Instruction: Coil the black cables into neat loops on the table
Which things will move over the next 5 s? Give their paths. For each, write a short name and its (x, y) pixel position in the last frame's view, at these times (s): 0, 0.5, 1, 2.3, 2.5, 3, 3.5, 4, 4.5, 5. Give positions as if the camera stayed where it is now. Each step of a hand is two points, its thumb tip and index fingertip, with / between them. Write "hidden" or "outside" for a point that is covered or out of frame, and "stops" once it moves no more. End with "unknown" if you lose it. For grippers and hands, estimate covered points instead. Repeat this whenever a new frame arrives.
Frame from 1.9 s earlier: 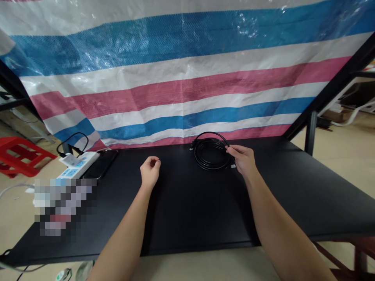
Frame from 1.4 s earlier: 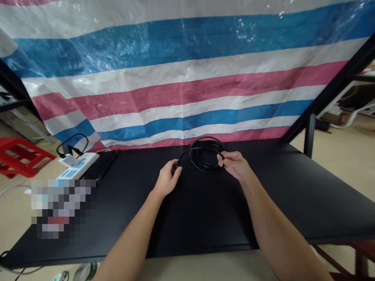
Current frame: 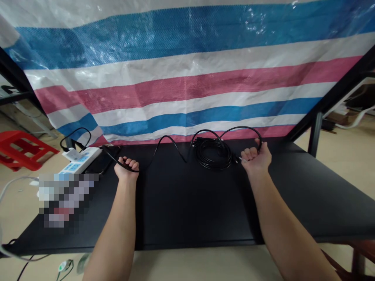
black cable: (186, 150) (184, 152) (184, 149) (203, 146) (198, 148) (185, 155) (192, 156) (185, 156) (168, 155) (165, 157)
left hand: (122, 158)/(123, 159) (123, 158)/(124, 159) (117, 154)/(120, 160) (155, 150)/(156, 158) (163, 150)/(162, 162) (166, 154)/(168, 158) (173, 151)/(175, 169) (172, 156)/(167, 150) (157, 159)/(156, 154) (172, 166)/(164, 159)
right hand: (261, 137)/(253, 144) (239, 138)/(240, 145) unknown

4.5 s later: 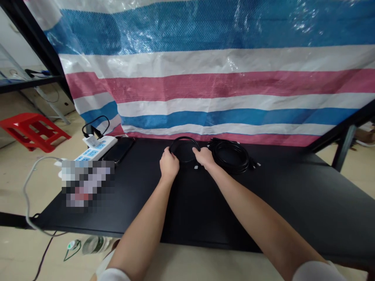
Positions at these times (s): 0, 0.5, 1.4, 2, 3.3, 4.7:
black cable: (231, 156) (231, 156) (231, 156) (231, 153) (231, 147) (210, 148)
left hand: (173, 154)/(173, 148) (187, 163)/(179, 154) (184, 161)/(189, 158) (184, 158)/(188, 157) (195, 151)/(192, 158) (134, 141)/(145, 154)
right hand: (190, 148)/(194, 154) (189, 149)/(192, 145) (238, 148)/(237, 150) (243, 153)/(244, 153) (264, 146)/(255, 145) (269, 148)/(274, 152)

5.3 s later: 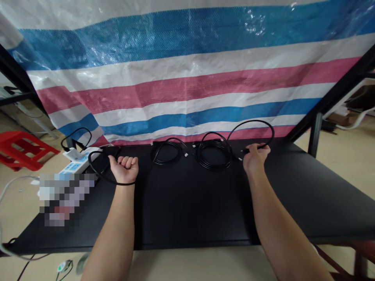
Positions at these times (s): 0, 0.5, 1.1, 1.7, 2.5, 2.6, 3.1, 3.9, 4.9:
black cable: (189, 148) (189, 153) (192, 142) (193, 142) (204, 146) (202, 146) (178, 155) (191, 149) (187, 157)
left hand: (105, 158)/(118, 165) (105, 158)/(118, 165) (112, 150)/(122, 164) (132, 143)/(136, 161) (157, 153)/(157, 155) (159, 151)/(158, 157) (157, 148)/(159, 167) (128, 149)/(133, 156) (170, 151)/(171, 166)
right hand: (248, 140)/(260, 146) (212, 153)/(241, 137) (249, 134)/(249, 148) (210, 152)/(232, 143) (235, 136)/(228, 151) (231, 139)/(222, 152) (176, 187)/(189, 167) (201, 149)/(210, 157) (197, 154)/(198, 168)

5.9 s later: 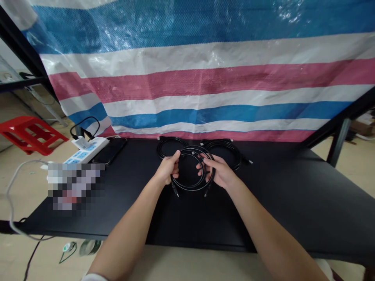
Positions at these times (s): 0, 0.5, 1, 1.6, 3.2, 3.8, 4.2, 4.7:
black cable: (192, 168) (193, 167) (194, 169) (196, 171) (170, 145) (169, 147) (172, 148) (172, 148)
left hand: (182, 147)/(174, 162) (185, 160)/(183, 157) (185, 159)/(185, 154) (178, 146)/(180, 162) (163, 153)/(154, 142) (175, 162)/(179, 158) (173, 163)/(180, 162) (177, 163)/(180, 164)
right hand: (199, 159)/(199, 157) (196, 165)/(201, 153) (196, 159)/(204, 164) (207, 150)/(205, 157) (177, 141)/(180, 144) (180, 144)/(179, 140) (196, 147)/(193, 148) (239, 153)/(242, 150)

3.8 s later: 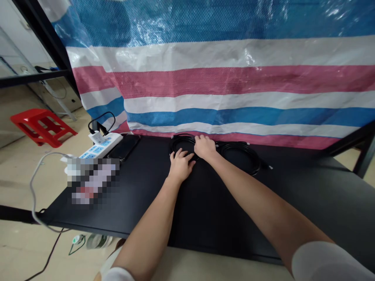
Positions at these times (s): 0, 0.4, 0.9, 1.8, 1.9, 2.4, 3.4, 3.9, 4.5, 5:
black cable: (184, 146) (191, 150) stops
black cable: (241, 158) (241, 158) (241, 158) (252, 152) (251, 154) (242, 154) (219, 148) (212, 152) (229, 137) (239, 150)
left hand: (191, 161)/(195, 158) (190, 163)/(197, 162) (194, 162)/(197, 164) (203, 157)/(198, 145) (212, 162)/(207, 147) (201, 146)/(196, 159) (147, 143)/(153, 149) (154, 140)/(161, 149) (165, 137)/(171, 152) (187, 139)/(183, 157)
right hand: (196, 144)/(195, 139) (214, 148)/(210, 148) (260, 156)/(263, 153) (272, 146)/(270, 148) (270, 148)/(269, 150) (285, 145)/(277, 147) (290, 146)/(296, 150) (244, 162)/(252, 157) (242, 151)/(261, 145) (273, 143)/(259, 153)

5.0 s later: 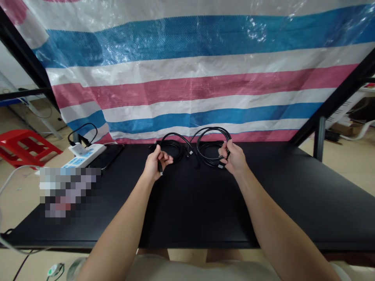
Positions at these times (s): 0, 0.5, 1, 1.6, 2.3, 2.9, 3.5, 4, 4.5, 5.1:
black cable: (205, 145) (189, 150) (196, 150) (193, 155) (187, 161) (187, 161) (177, 160) (165, 148) (164, 150) (167, 151)
left hand: (160, 141)/(158, 158) (169, 146)/(170, 163) (179, 151)/(178, 153) (180, 152)/(173, 155) (176, 153)/(173, 156) (181, 153)/(169, 162) (166, 151)/(158, 157) (161, 155)/(153, 145) (168, 160)/(166, 155) (170, 164)/(178, 157)
right hand: (228, 136)/(224, 147) (220, 163)/(204, 160) (219, 139)/(214, 156) (203, 143)/(205, 156) (197, 157)/(197, 162) (200, 144)/(203, 160) (186, 157)/(189, 160) unknown

